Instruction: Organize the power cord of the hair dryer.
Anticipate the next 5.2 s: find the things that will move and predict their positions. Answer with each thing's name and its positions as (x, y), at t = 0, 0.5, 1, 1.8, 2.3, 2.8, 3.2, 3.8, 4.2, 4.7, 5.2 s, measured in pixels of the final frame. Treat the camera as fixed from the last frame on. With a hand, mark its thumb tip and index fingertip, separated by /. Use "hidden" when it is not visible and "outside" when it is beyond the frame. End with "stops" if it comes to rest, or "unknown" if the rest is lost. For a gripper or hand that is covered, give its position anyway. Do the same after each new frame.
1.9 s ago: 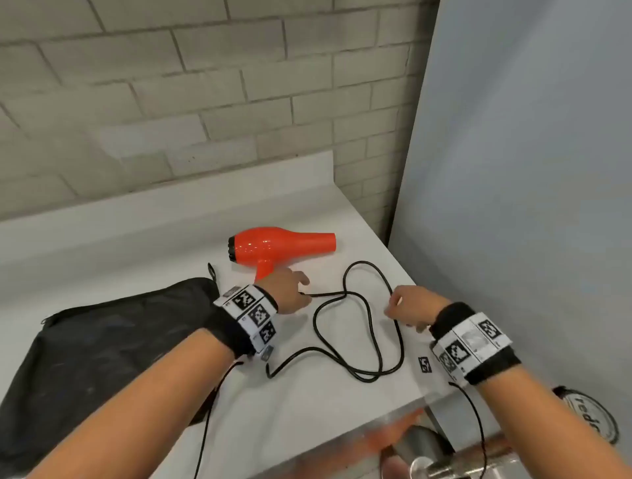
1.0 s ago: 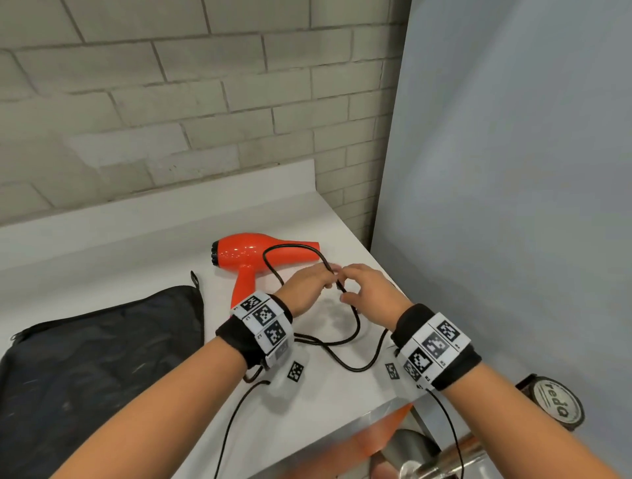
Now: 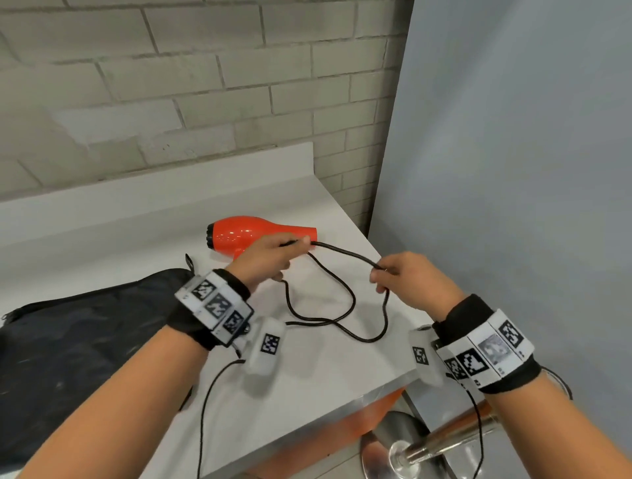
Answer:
orange hair dryer: (247, 234) (247, 234) (247, 234) (247, 234) (247, 234) (234, 242) (230, 240) (229, 273) (231, 273) (246, 266) (252, 266)
black power cord with plug: (341, 291) (308, 285) (319, 267) (332, 266) (339, 329) (342, 320) (352, 276) (317, 283) (322, 265) (288, 217) (280, 210)
left hand: (310, 239)/(310, 251) (239, 229)/(248, 235) (215, 183)/(223, 179) (257, 232)/(253, 229) (277, 319)/(277, 319) (244, 283)/(248, 267) (249, 273)/(271, 250) (250, 225)/(251, 221) (246, 171)/(248, 144) (231, 134)/(247, 151) (243, 142)/(254, 133)
right hand: (371, 270)/(369, 284) (345, 288)/(337, 294) (373, 325)/(385, 322) (386, 287)/(382, 281) (325, 312)/(314, 306) (328, 288)/(322, 284) (249, 282)/(265, 260) (279, 223)/(278, 235) (271, 168)/(263, 168) (269, 192)/(264, 178) (274, 205)/(272, 203)

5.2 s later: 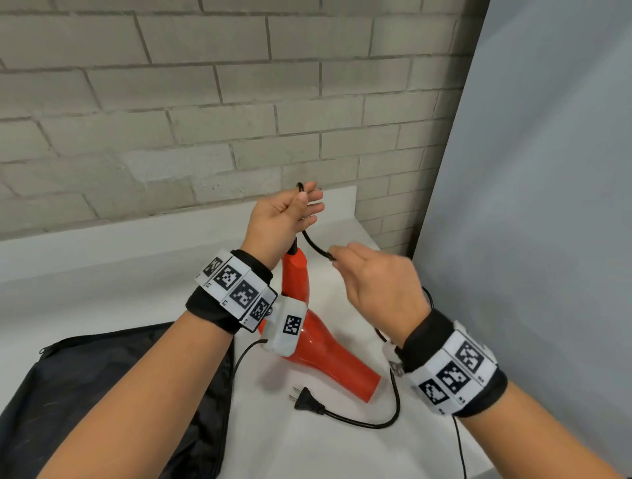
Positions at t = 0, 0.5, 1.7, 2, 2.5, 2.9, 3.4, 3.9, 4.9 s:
black power cord with plug: (336, 267) (352, 272) (316, 258) (322, 228) (330, 229) (327, 225) (313, 222) (313, 218) (327, 222)
left hand: (303, 193)/(313, 184) (313, 182)/(339, 221) (301, 197)/(321, 189) (309, 186)/(339, 213) (318, 199)/(338, 226) (310, 197)/(328, 221) (303, 194)/(323, 186) (308, 195)/(324, 193) (313, 203)/(325, 224)
right hand: (334, 263)/(328, 259) (327, 188)/(317, 194) (315, 264)/(312, 254) (314, 241)/(319, 241) (335, 208)/(323, 213) (331, 201)/(317, 206) (324, 268)/(316, 252) (339, 238)/(324, 233) (338, 205)/(327, 201)

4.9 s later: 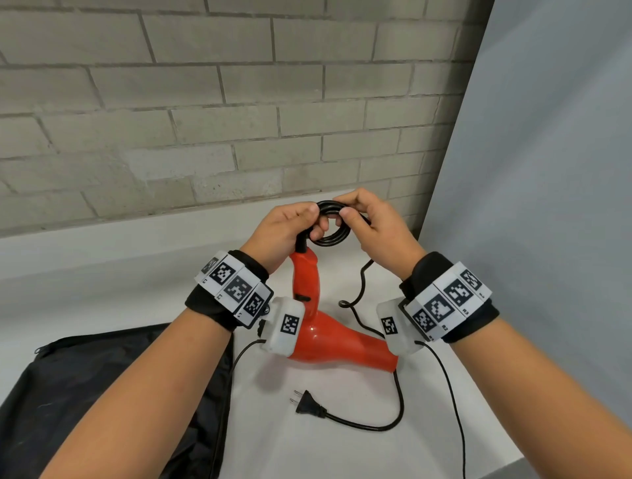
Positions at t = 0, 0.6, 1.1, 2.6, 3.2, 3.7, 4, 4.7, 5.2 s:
black power cord with plug: (331, 224) (329, 221) (327, 225) (341, 248) (351, 251) (341, 237) (337, 230) (336, 243) (329, 244)
left hand: (317, 206)/(329, 226) (316, 201)/(331, 214) (311, 212)/(323, 195) (314, 225)/(323, 205) (323, 224)/(334, 208) (327, 223)/(339, 205) (323, 217)/(333, 199) (336, 226)/(346, 208) (313, 216)/(328, 210)
right hand: (342, 207)/(330, 203) (336, 203)/(326, 191) (335, 210)/(325, 196) (348, 411)/(343, 390) (382, 277)/(380, 300) (364, 245)/(366, 262) (348, 243)/(354, 266) (339, 231)/(330, 199) (358, 222)/(355, 241)

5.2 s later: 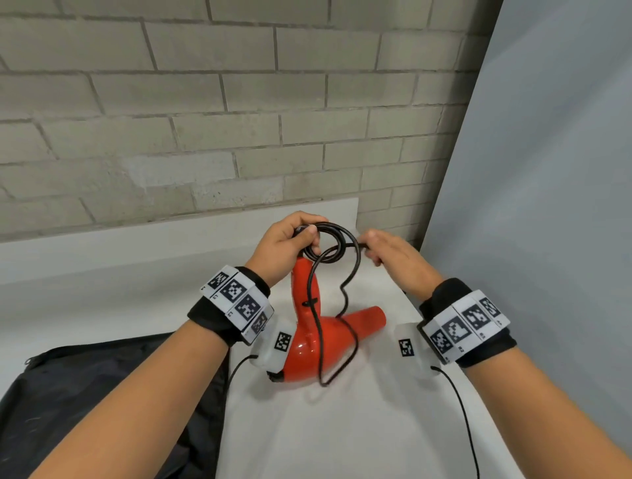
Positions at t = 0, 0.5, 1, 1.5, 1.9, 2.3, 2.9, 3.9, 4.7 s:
orange hair dryer: (317, 338) (319, 338) (315, 336) (304, 317) (311, 322) (304, 328) (290, 320) (285, 322) (285, 330)
black power cord with plug: (329, 257) (326, 259) (320, 241) (307, 228) (306, 228) (294, 223) (295, 229) (285, 244) (300, 252)
left hand: (313, 228)/(328, 222) (312, 228)/(326, 223) (300, 218)/(312, 205) (285, 212)/(292, 196) (287, 214)/(295, 199) (274, 212)/(281, 195) (277, 217)/(288, 204) (285, 231)/(297, 221) (292, 229)/(307, 227)
right hand: (358, 235)/(355, 254) (373, 302)/(366, 288) (358, 251)/(353, 260) (375, 289)/(373, 285) (308, 256)/(293, 234) (348, 251)/(334, 251) (304, 250)/(291, 243) (288, 245)/(289, 240) (307, 268)/(298, 263)

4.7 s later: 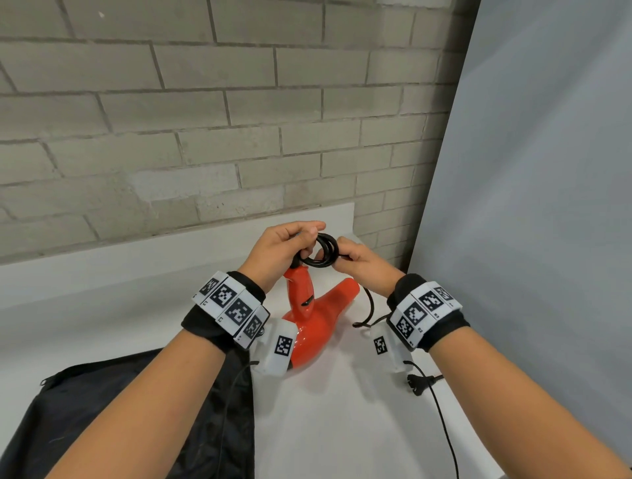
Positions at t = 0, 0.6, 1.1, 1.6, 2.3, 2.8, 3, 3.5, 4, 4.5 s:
black power cord with plug: (320, 251) (320, 250) (328, 242) (332, 237) (323, 241) (327, 238) (325, 235) (322, 237) (329, 240) (329, 242)
left hand: (313, 229)/(327, 226) (319, 235)/(331, 230) (322, 230)/(332, 213) (320, 224)/(334, 211) (317, 222)/(321, 222) (319, 222)/(329, 218) (318, 219)/(327, 219) (315, 215)/(324, 216) (333, 215)/(332, 218) (323, 215)/(326, 213)
right hand: (326, 266)/(316, 262) (332, 247)/(322, 243) (343, 200)/(340, 203) (333, 227)/(339, 209) (319, 236)/(317, 222) (316, 234)/(322, 227) (317, 242)/(321, 228) (318, 225)/(327, 225) (327, 230)/(342, 234) (385, 302)/(395, 293)

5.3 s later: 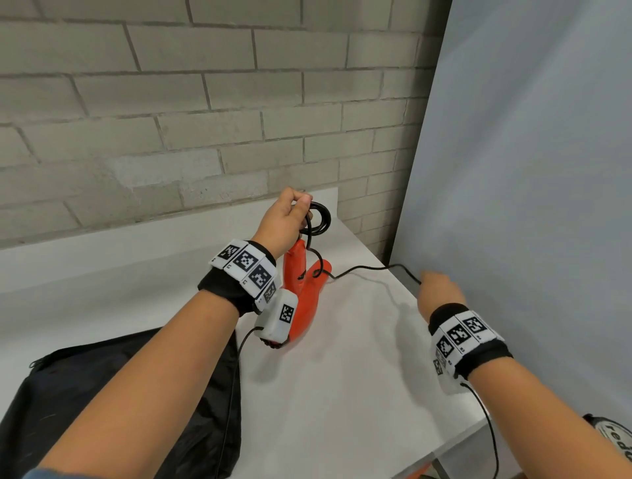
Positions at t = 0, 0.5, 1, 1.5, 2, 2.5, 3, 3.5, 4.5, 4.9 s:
orange hair dryer: (304, 296) (307, 288) (308, 283) (303, 287) (308, 287) (304, 290) (302, 291) (303, 291) (307, 290) (302, 293)
left hand: (306, 194)/(310, 201) (308, 194)/(317, 201) (312, 193)/(323, 198) (311, 192)/(321, 198) (306, 196)/(321, 202) (298, 193)/(312, 201) (295, 194)/(311, 205) (302, 192)/(316, 204) (307, 201)/(315, 206) (308, 213)/(309, 210)
right hand: (430, 287)/(424, 284) (359, 223)/(358, 222) (328, 227)/(337, 230) (318, 221)/(329, 223) (313, 230)/(310, 212) (360, 278)/(343, 264) (339, 233)/(331, 236) (310, 228)/(300, 218) (324, 220)/(318, 225) (334, 185)/(325, 186)

